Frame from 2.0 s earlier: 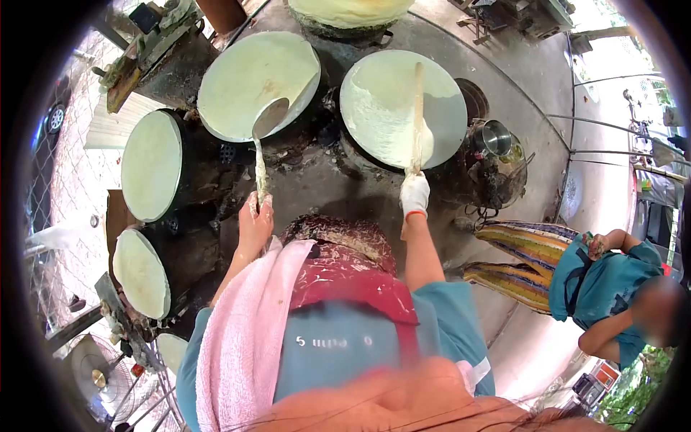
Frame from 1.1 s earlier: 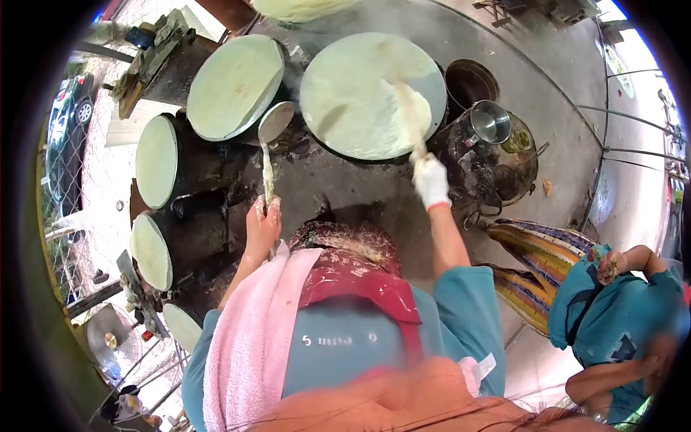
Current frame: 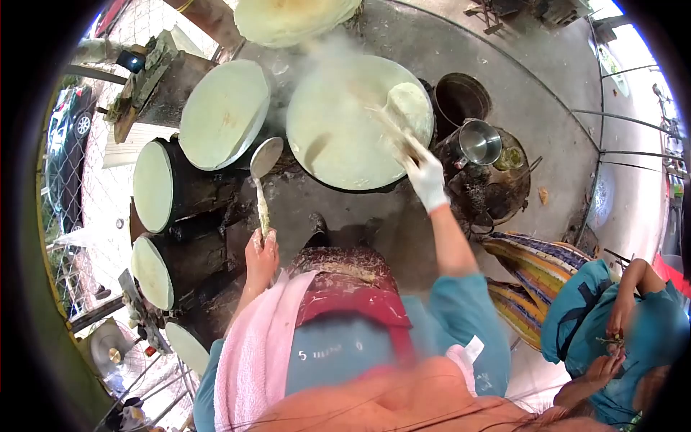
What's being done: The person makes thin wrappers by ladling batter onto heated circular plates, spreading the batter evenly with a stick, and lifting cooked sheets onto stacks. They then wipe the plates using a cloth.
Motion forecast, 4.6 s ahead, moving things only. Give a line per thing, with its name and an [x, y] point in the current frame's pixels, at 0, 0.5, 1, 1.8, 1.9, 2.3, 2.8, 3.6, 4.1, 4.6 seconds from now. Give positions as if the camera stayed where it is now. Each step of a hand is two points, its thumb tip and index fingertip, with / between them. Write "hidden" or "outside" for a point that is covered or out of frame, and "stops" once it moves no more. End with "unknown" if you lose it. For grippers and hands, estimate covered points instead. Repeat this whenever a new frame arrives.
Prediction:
metal ladle: [260, 192] [327, 106] [343, 130] [171, 197] [147, 210] [119, 234] [119, 212] [135, 130] [201, 93] [163, 99]
flat wooden stick: [391, 127] [415, 151] [397, 159] [325, 176] [266, 131] [151, 147] [124, 48] outside [249, 63] [234, 104]
thin round wrapper: [223, 113] [223, 113] [223, 113] [223, 113] [223, 113] [223, 113] [192, 52] [294, 2] stops
left hand: [272, 234]/[274, 237] [333, 122]/[335, 132] [352, 140]/[353, 144] [173, 212]/[183, 215] [150, 224]/[160, 226] [120, 244]/[127, 244] [121, 226]/[125, 224] [131, 147]/[140, 147] [202, 105]/[207, 112] [167, 118]/[164, 116]
right hand: [404, 154]/[413, 132] [426, 199]/[423, 196] [399, 206]/[396, 204] [334, 203]/[335, 200] [270, 182]/[276, 175] [177, 164]/[179, 140] [127, 59]/[132, 44] outside [245, 84]/[262, 66] [232, 142]/[245, 136]

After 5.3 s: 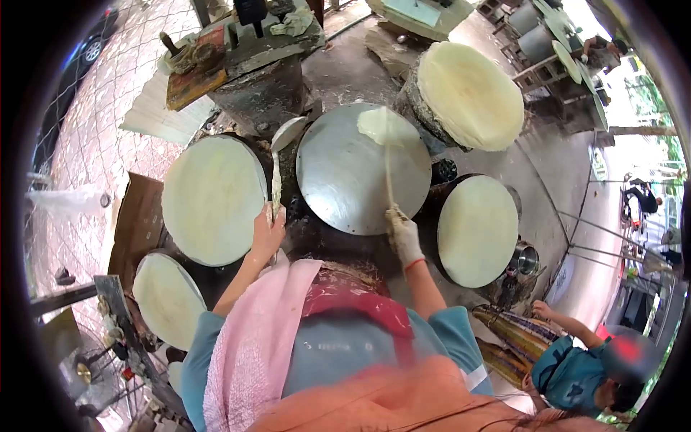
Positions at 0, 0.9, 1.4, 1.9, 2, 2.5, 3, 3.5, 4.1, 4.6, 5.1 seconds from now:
metal ladle: [276, 175] [281, 218] [275, 221] [300, 213] [309, 236] [253, 239] [243, 259] [289, 273] [301, 269] [317, 258] [330, 275]
flat wooden stick: [389, 175] [393, 166] [371, 162] [375, 186] [377, 201] [311, 201] [326, 194] [392, 202] [407, 132] [424, 196] [413, 200]
left hand: [282, 209]/[282, 213] [298, 247]/[299, 254] [290, 242]/[285, 248] [299, 240]/[290, 242] [305, 264]/[300, 264] [264, 270]/[259, 264] [255, 290]/[256, 291] [308, 302]/[308, 304] [321, 301]/[322, 303] [333, 289]/[333, 295] [348, 301]/[348, 306]
right hand: [393, 214]/[390, 213] [419, 190]/[415, 183] [416, 181]/[412, 178] [419, 200]/[412, 197] [428, 218]/[421, 213] [312, 224]/[310, 231] [348, 248]/[353, 250] [409, 236]/[414, 241] [429, 176]/[438, 165] [423, 237]/[422, 229] [428, 234]/[425, 228]

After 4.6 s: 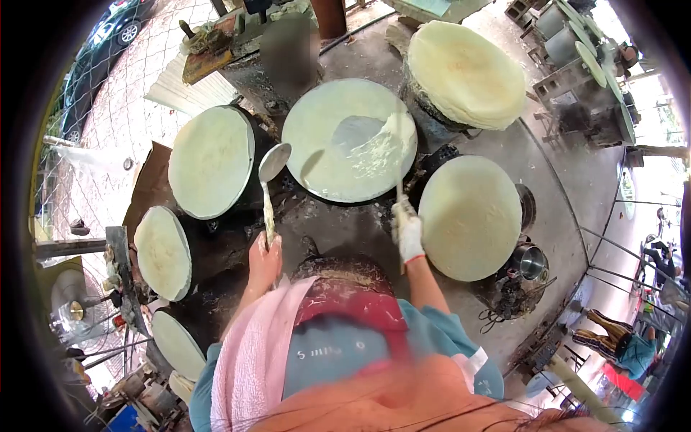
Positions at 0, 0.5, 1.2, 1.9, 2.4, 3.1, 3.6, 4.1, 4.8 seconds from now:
metal ladle: [267, 202] [273, 218] [302, 140] [308, 192] [257, 274] [261, 327] [237, 372] [211, 394] [154, 348]
flat wooden stick: [399, 164] [386, 166] [366, 176] [362, 197] [317, 263] [382, 252] [290, 277] [156, 231] [157, 216]
thin round wrapper: [162, 253] [162, 253] [162, 253] [162, 253] [162, 253] [162, 253] [162, 253] [162, 253] [135, 230]
left hand: [278, 236]/[278, 243] [289, 249]/[288, 255] [309, 154]/[310, 163] [303, 199]/[308, 201] [260, 295]/[272, 293] [267, 343]/[273, 342] [247, 384]/[251, 381] [222, 404]/[221, 398] [162, 359]/[163, 355]
right hand: [396, 207]/[397, 200] [401, 204]/[399, 198] [402, 225]/[405, 213] [382, 241]/[380, 234] [364, 290]/[365, 271] [407, 266]/[410, 263] [334, 288]/[332, 283] [174, 251]/[176, 240] [133, 205]/[135, 191]

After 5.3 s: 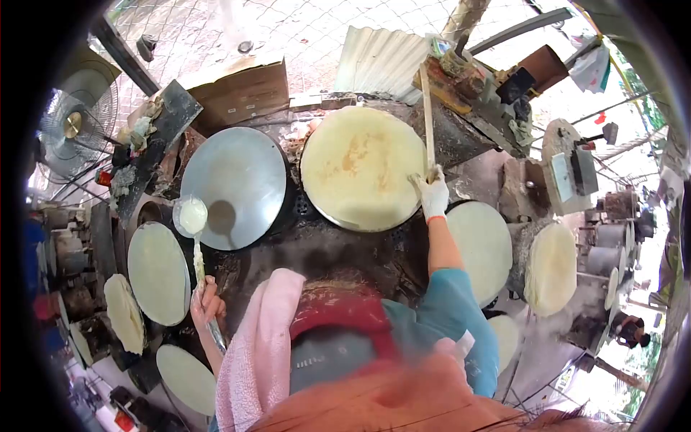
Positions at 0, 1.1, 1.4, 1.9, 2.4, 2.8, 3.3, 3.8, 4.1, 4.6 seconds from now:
metal ladle: [199, 259] [249, 251] [298, 306] [287, 392] outside outside outside outside outside outside
flat wooden stick: [429, 124] [612, 226] [573, 218] [537, 274] [288, 363] [271, 403] [299, 423] outside [245, 415] [292, 311]
thin round wrapper: [363, 167] [551, 247] [584, 269] [554, 266] stops
left hand: [196, 286]/[207, 278] [243, 267]/[255, 268] [292, 325]/[306, 321] [291, 405]/[301, 405] outside outside outside outside outside outside
right hand: [416, 178]/[436, 170] [599, 260]/[606, 250] [586, 269]/[590, 259] [539, 300]/[543, 292] [350, 385]/[343, 376] [313, 416]/[305, 408] [329, 425]/[331, 417] outside [305, 424]/[296, 417] [340, 352]/[339, 338]

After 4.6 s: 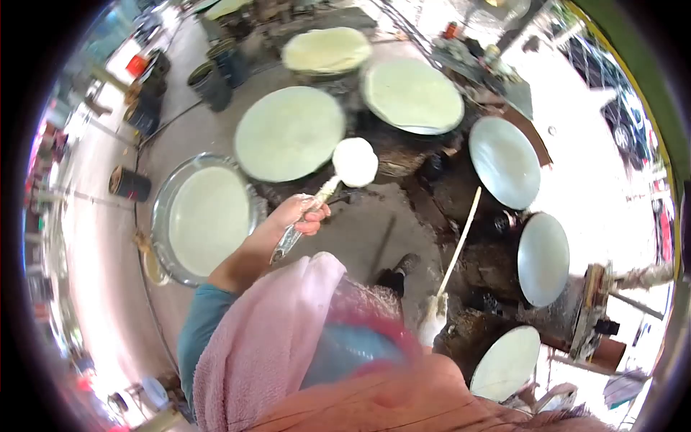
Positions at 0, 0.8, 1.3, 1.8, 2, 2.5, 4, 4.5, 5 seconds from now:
metal ladle: [326, 190] [537, 159] [513, 114] [494, 110] [493, 104] [481, 118] [475, 166] [460, 106] [457, 119]
flat wooden stick: [461, 243] [537, 189] [532, 181] [525, 158] [537, 172] [520, 162] [528, 184] [487, 152] [510, 164]
left hand: [319, 196]/[326, 213] [535, 174]/[529, 176] [506, 128]/[503, 123] [488, 121]/[484, 123] [490, 118]/[485, 120] [480, 134]/[474, 136] [461, 170]/[455, 167] [452, 119]/[448, 119] [452, 133]/[446, 134]
right hand: [431, 301]/[440, 295] [523, 217]/[524, 219] [519, 197]/[516, 199] [520, 180]/[516, 183] [534, 198]/[530, 199] [529, 190]/[524, 190] [533, 213]/[527, 212] [471, 162]/[465, 166] [497, 192]/[491, 199]

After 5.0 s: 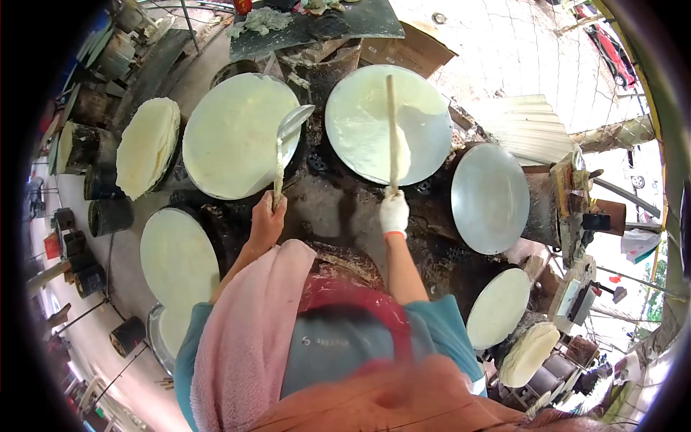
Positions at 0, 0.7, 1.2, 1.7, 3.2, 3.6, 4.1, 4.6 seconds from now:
metal ladle: [280, 168] [329, 171] [325, 171] [364, 159] [490, 145] [529, 216] [514, 160] [476, 154]
flat wooden stick: [392, 135] [410, 150] [427, 97] [442, 159] [458, 205] [519, 239] [509, 228] [511, 200]
left hand: [283, 198]/[280, 199] [336, 205]/[333, 211] [332, 206]/[330, 210] [367, 190]/[363, 198] [480, 154]/[478, 165] [527, 225]/[520, 227] [503, 180]/[500, 176] [464, 175]/[460, 175]
right hand: [390, 187]/[390, 194] [426, 208]/[437, 195] [439, 157]/[446, 147] [441, 200]/[436, 201] [442, 235]/[444, 229] [495, 270]/[499, 270] [486, 252]/[485, 251] [497, 233]/[496, 231]

